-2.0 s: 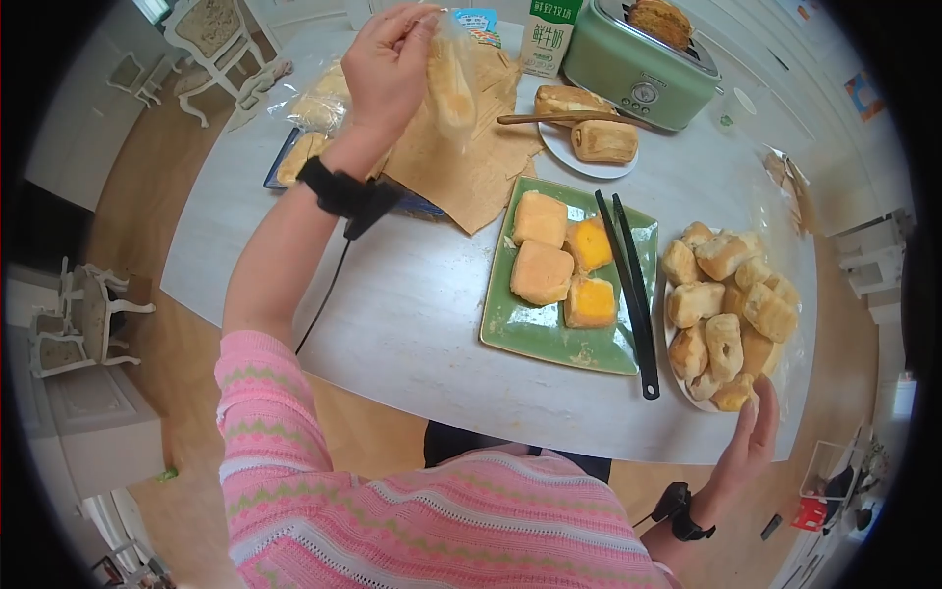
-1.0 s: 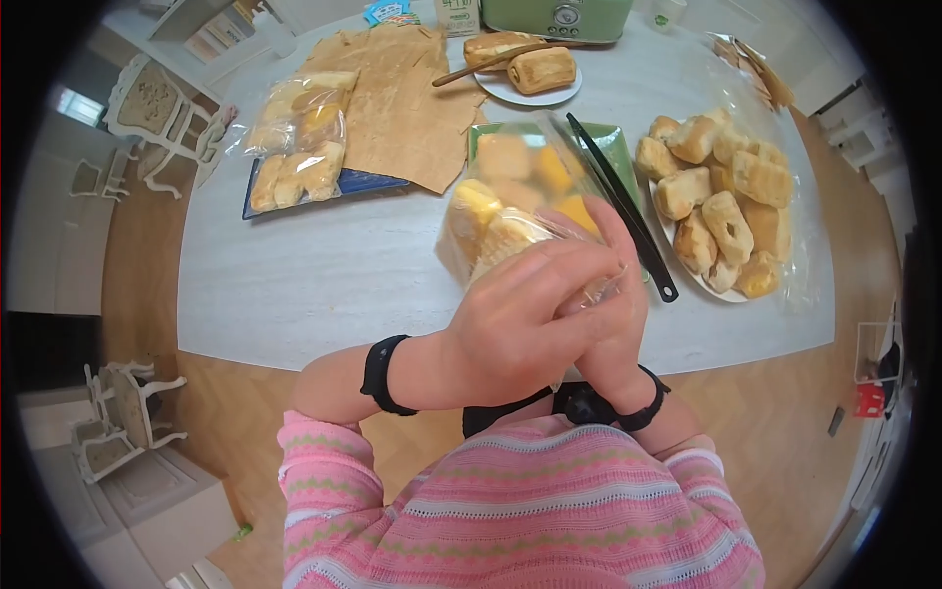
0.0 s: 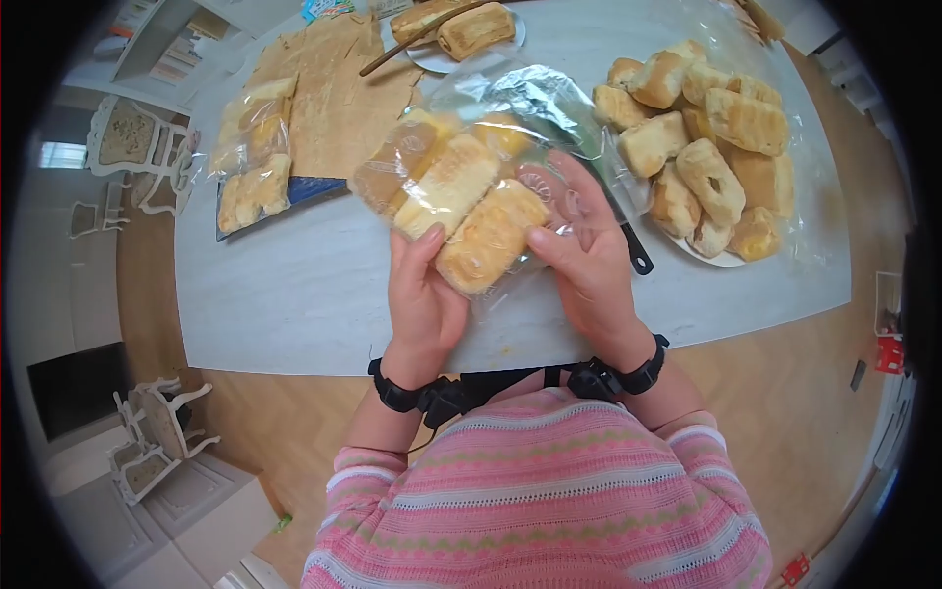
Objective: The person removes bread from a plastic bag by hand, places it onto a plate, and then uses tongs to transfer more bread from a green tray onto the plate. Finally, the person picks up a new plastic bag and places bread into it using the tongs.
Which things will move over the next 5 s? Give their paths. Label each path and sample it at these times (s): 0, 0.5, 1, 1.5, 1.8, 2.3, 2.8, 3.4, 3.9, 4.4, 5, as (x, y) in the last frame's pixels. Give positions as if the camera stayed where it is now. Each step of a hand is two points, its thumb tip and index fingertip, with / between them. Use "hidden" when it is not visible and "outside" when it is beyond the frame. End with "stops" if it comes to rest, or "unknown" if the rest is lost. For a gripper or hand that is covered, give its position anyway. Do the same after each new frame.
clear plastic bag (assorted bread): (478, 184) (460, 173) (483, 170) (497, 155) (462, 158) (426, 177) hidden hidden (444, 187) (443, 185) (449, 174)
black tongs: (626, 233) (597, 165) (597, 160) (601, 161) (602, 165) (613, 225) (586, 229) (569, 222) (601, 219) (609, 220) (619, 220)
brown and yellow cake: (395, 162) (378, 139) (414, 123) (437, 102) (452, 120) (459, 130) (462, 129) (468, 128) (496, 120) (504, 120) (515, 119)
pale oblong bread: (446, 187) (424, 167) (444, 154) (468, 128) (432, 146) (395, 166) hidden hidden (415, 184) (415, 179) (426, 161)
golden oblong bread: (492, 236) (451, 225) (463, 211) (487, 189) (452, 202) (414, 220) hidden hidden (432, 237) (437, 238) (439, 218)
left hand: (432, 224)/(428, 182) (400, 191)/(390, 152) (422, 176)/(400, 134) (441, 156)/(419, 105) (410, 170)/(385, 127) (372, 194)/(356, 157) unknown
right hand: (537, 231)/(555, 156) (618, 220)/(628, 173) (622, 229)/(630, 183) (632, 233)/(634, 190) (634, 236)/(634, 192) (664, 294)/(648, 252) (636, 291)/(614, 253) (612, 284)/(591, 255) (640, 288)/(624, 256) unknown

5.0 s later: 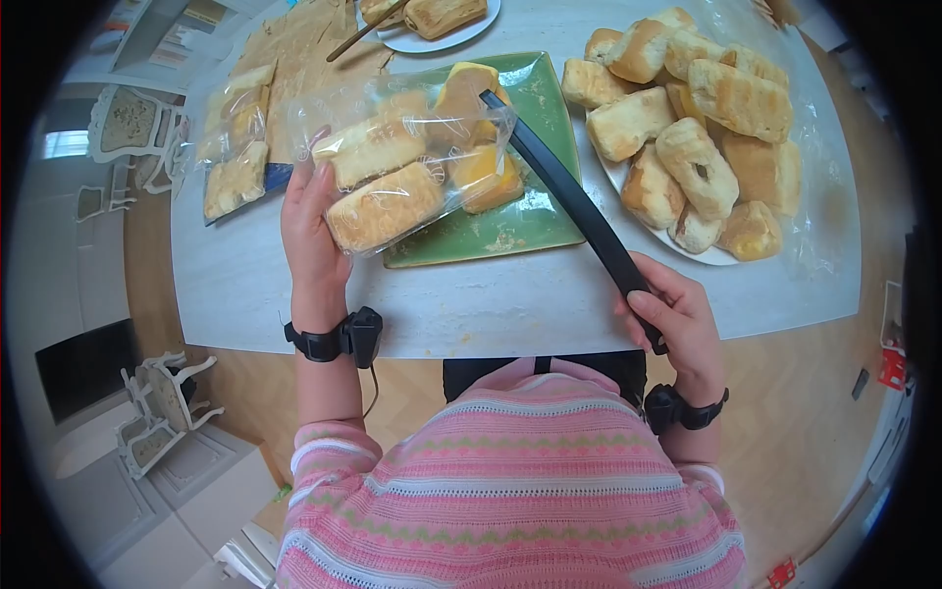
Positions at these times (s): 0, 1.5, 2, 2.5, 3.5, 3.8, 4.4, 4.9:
clear plastic bag (assorted bread): (395, 162) (399, 115) (370, 123) (418, 151) (347, 138) (342, 136) (342, 133) (354, 136)
black tongs: (581, 209) (592, 213) (592, 213) (599, 215) (614, 219) (614, 235) (614, 230) (609, 222)
pale oblong bread: (369, 150) (442, 113) (448, 117) (469, 127) (498, 128) (499, 126) (518, 119) (519, 119)
golden oblong bread: (384, 208) (401, 181) (370, 179) (413, 201) (375, 200) (376, 193) (369, 191) (378, 198)
left hand: (326, 167)/(328, 130) (311, 111)/(339, 94) (274, 134)/(301, 112) (317, 146)/(348, 126) (267, 173)/(291, 145) (271, 171)/(293, 146) (264, 179)/(285, 156) (274, 183)/(295, 161)
right hand: (633, 295)/(618, 255) (638, 298)/(625, 258) (637, 297)/(624, 257) (642, 299)/(631, 258) (649, 304)/(642, 264) (653, 320)/(649, 282) (653, 320)/(651, 278) (651, 318)/(650, 274)

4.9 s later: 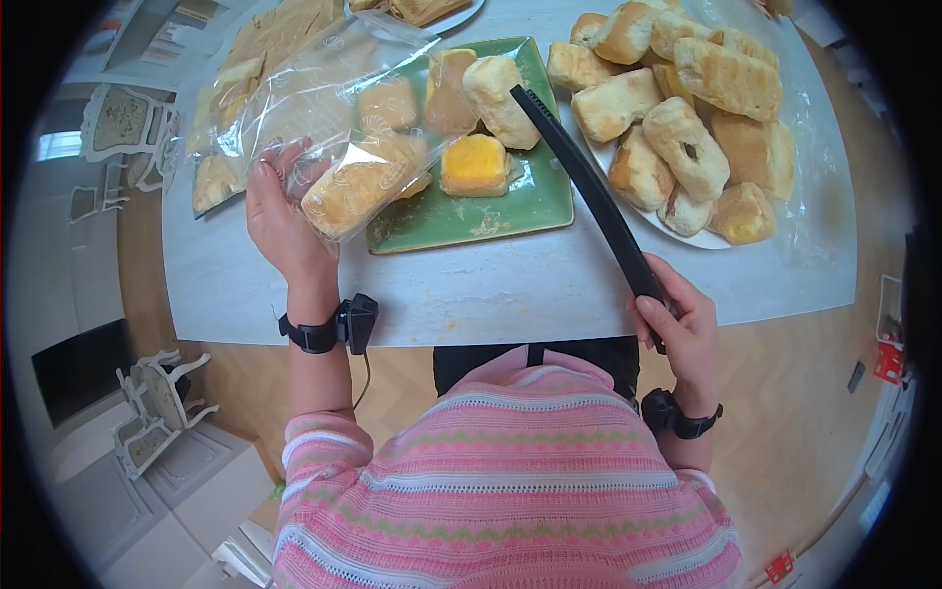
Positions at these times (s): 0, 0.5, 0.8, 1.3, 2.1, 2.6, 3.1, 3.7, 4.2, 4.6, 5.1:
clear plastic bag (assorted bread): (336, 121) (337, 120) (345, 121) (345, 122) (382, 103) (379, 94) (366, 88) (276, 109) (267, 122) (294, 112) (323, 126)
black tongs: (596, 203) (591, 194) (590, 199) (593, 189) (594, 182) (587, 185) (586, 187) (566, 203) (571, 177) (592, 173) (554, 156)
golden oblong bread: (362, 184) (366, 185) (367, 186) (367, 187) (386, 165) (405, 149) (443, 123) (428, 134) stops
left hand: (256, 168)/(278, 148) (259, 170)/(280, 148) (264, 170)/(282, 148) (264, 172)/(283, 151) (282, 115)/(316, 101) (290, 80)/(336, 69) (265, 48)/(313, 38) (190, 118)/(218, 102) (172, 156)/(197, 133) (191, 160)/(218, 129) (213, 179)/(236, 148)
right hand: (641, 301)/(639, 257) (633, 293)/(635, 247) (636, 287)/(645, 241) (634, 280)/(641, 240) (635, 286)/(638, 243) (628, 279)/(631, 238) (629, 281)/(630, 241) (618, 288)/(620, 244) (616, 278)/(622, 233) (610, 266)/(620, 219) (556, 225)/(563, 183)

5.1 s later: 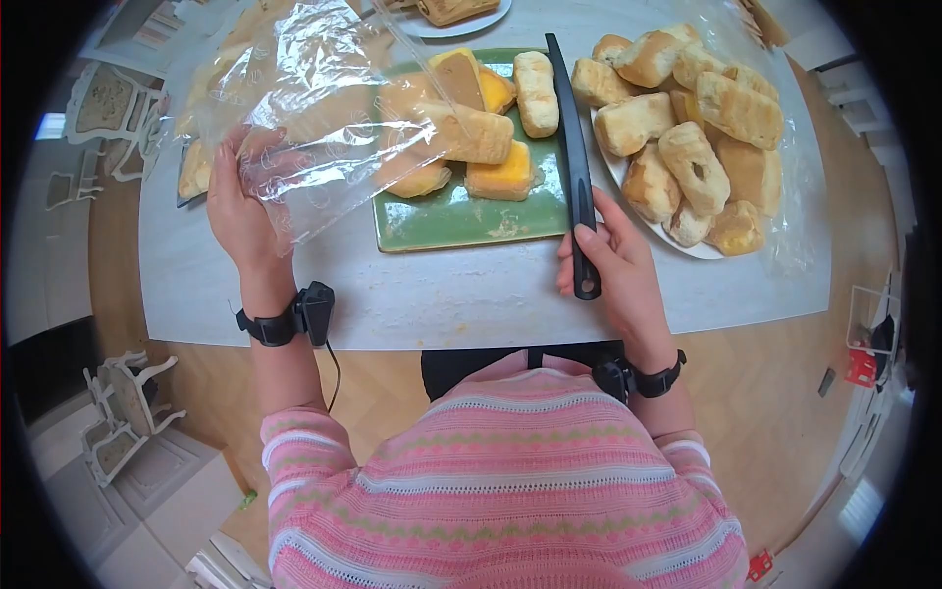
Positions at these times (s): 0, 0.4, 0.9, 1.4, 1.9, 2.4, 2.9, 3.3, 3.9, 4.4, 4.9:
clear plastic bag (assorted bread): (324, 118) (340, 121) (413, 140) (521, 144) (852, 230) (803, 141) stops
left hand: (222, 151)/(248, 122) (224, 168)/(253, 134) (271, 174)/(297, 130) (420, 219)/(396, 168) (453, 252)/(470, 224) (466, 258)/(486, 239) (461, 251)/(477, 232) (356, 211)/(361, 186) (231, 90)/(200, 82) (246, 96)/(218, 83) (174, 116)/(150, 130)
right hand: (582, 230)/(583, 192) (570, 233)/(598, 191) (568, 249)/(593, 187) (619, 245)/(607, 222) (827, 278)/(824, 264) (811, 256)/(826, 269) (776, 210)/(776, 189) (799, 215)/(804, 201) (788, 214)/(796, 194) (768, 206)/(776, 181) unknown

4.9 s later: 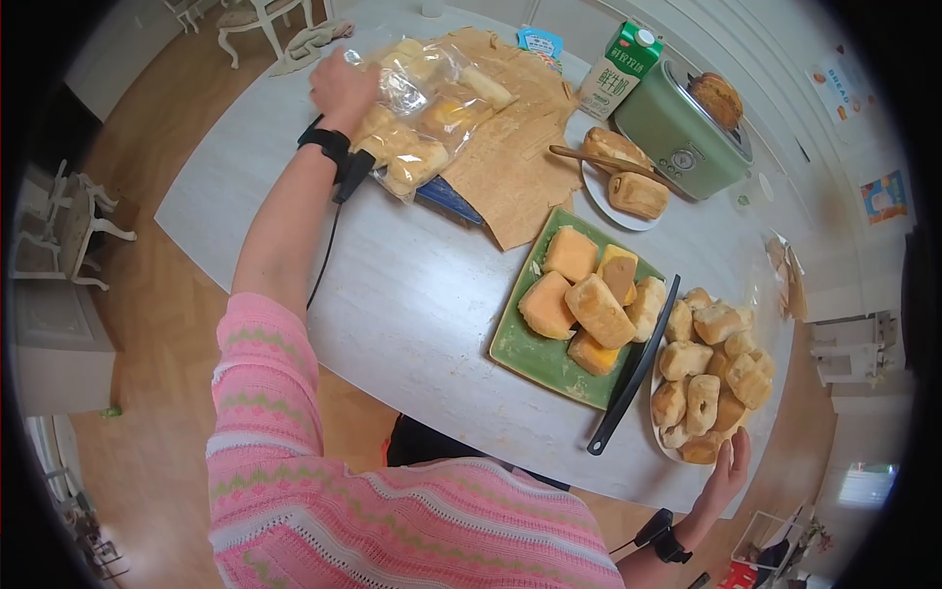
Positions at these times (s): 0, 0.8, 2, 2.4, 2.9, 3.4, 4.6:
black tongs: (643, 365) (643, 365) (643, 365) (643, 365) (643, 365) (637, 367) (640, 401)
clear plastic bag (pale bread): (397, 71) (390, 34) (622, 300) (602, 284) (562, 247) (560, 238) (555, 262)
pale rectangular bread: hidden hidden (564, 268) (555, 236) (532, 179) (544, 165) (609, 238)
pale rectangular bread: hidden hidden (610, 321) (593, 300) (540, 237) (543, 214) (574, 255)
pale rectangular bread: hidden hidden (658, 381) (635, 364) (585, 324) (577, 301) (567, 313)
left hand: (379, 66)/(346, 51) (363, 2)/(361, 5) (585, 317)/(606, 286) (597, 291)/(611, 275) (574, 226)/(595, 227) (589, 210)/(599, 215) (617, 213)/(609, 222)

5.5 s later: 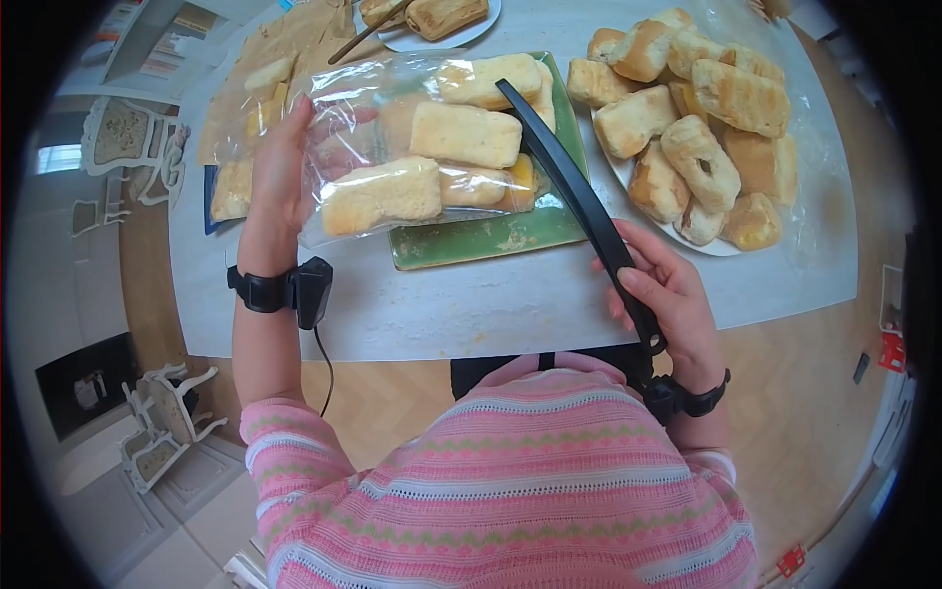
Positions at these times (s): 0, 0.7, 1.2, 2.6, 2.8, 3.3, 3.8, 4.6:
black tongs: (589, 209) (596, 224) (581, 234) (559, 221) (528, 230) (476, 229) (476, 229) (482, 223)
clear plastic bag (pale bread): (412, 144) (375, 146) (374, 146) (377, 147) (376, 148) (380, 173) (376, 180) (328, 147)
pale rectangular bread: (465, 135) (455, 134) (455, 135) (493, 139) stops
pale rectangular bread: (381, 196) (345, 191) (351, 179) (362, 180) (363, 184) (378, 205) (376, 214) (334, 181)
left hand: (304, 100)/(345, 97) (271, 110)/(312, 102) (280, 116)/(318, 109) (288, 134)/(326, 120) (292, 139)/(334, 126) (304, 154)/(335, 142) (295, 167)/(332, 160) (288, 182)/(300, 164)
right hand: (623, 276)/(611, 225) (641, 299)/(633, 241) (636, 307)/(628, 252) (626, 303)/(613, 244) (599, 305)/(580, 243) (539, 289)/(526, 233) (537, 290)/(525, 234) (546, 293)/(536, 232)

